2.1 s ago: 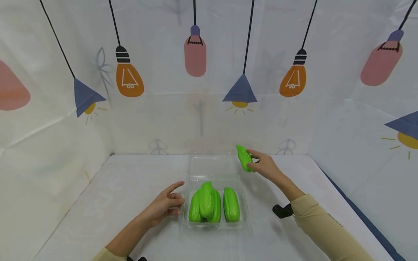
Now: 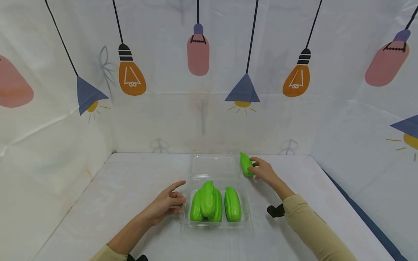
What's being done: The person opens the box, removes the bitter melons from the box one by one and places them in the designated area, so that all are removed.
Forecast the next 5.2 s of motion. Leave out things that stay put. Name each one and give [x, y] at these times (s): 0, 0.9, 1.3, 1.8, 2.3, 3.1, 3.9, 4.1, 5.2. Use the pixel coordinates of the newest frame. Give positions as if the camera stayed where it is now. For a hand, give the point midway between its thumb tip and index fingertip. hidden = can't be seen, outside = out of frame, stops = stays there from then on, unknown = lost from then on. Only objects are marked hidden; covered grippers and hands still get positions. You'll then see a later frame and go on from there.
right hand: [250, 165] [253, 166] [253, 165] [248, 165] [234, 169] [211, 188] [203, 192] [202, 192] [208, 189]

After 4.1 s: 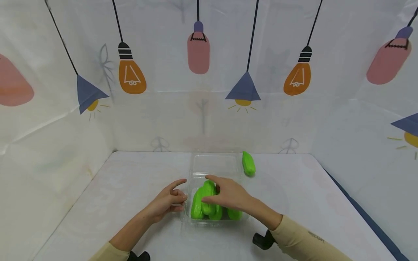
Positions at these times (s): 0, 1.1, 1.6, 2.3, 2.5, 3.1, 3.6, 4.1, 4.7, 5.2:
green bitter melon: [208, 198] [213, 193] [218, 185] [225, 175] [231, 170] [244, 163] [248, 161] [252, 158] [257, 158] [259, 158]
right hand: [203, 190] [208, 188] [215, 179] [226, 171] [232, 167] [246, 160] [251, 157] [257, 154] [263, 155] [265, 155]

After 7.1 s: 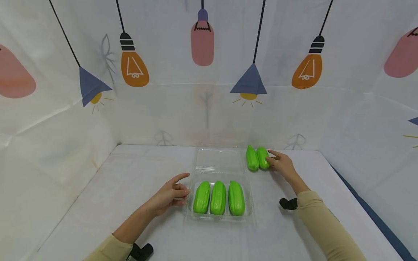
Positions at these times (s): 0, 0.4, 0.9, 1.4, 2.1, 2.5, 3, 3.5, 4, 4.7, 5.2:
green bitter melon: [236, 198] [236, 198] [236, 198] [236, 198] [236, 198] [236, 198] [236, 198] [233, 198] [231, 199] [233, 194] [236, 188]
right hand: [270, 154] [273, 154] [275, 151] [265, 155] [248, 167] [238, 179] [232, 189] [229, 196] [227, 197] [229, 190] [232, 184]

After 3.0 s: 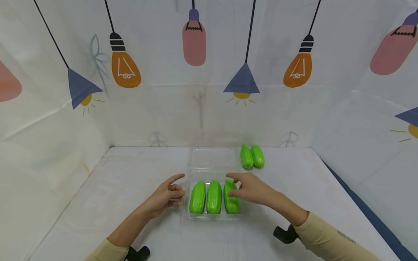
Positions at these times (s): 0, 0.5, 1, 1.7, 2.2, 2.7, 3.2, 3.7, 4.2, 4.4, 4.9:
green bitter melon: [231, 196] [229, 197] [227, 198] [228, 193] [231, 187] [233, 180] [239, 169] [248, 161] [258, 155] [260, 154] [266, 153]
right hand: [227, 188] [224, 195] [222, 196] [225, 189] [227, 184] [231, 177] [240, 164] [250, 156] [261, 150] [264, 150] [270, 149]

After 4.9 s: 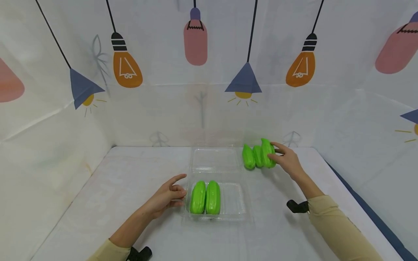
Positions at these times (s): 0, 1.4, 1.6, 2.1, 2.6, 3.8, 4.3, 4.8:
right hand: [272, 149] [276, 152] [275, 153] [277, 152] [280, 149] [251, 156] [238, 164] [228, 177]

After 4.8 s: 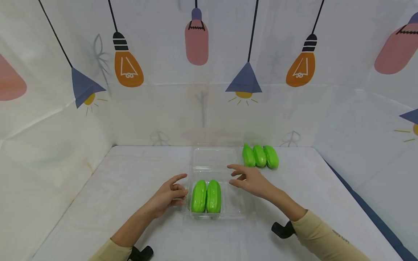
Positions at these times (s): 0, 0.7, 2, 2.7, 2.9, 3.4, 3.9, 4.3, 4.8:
green bitter melon: [214, 196] [214, 196] [213, 196] [216, 195] [217, 191] [222, 184] [228, 174] [236, 166] [247, 159]
right hand: [228, 176] [218, 188] [209, 195] [213, 192] [214, 189] [220, 183] [228, 172] [237, 164] [250, 157]

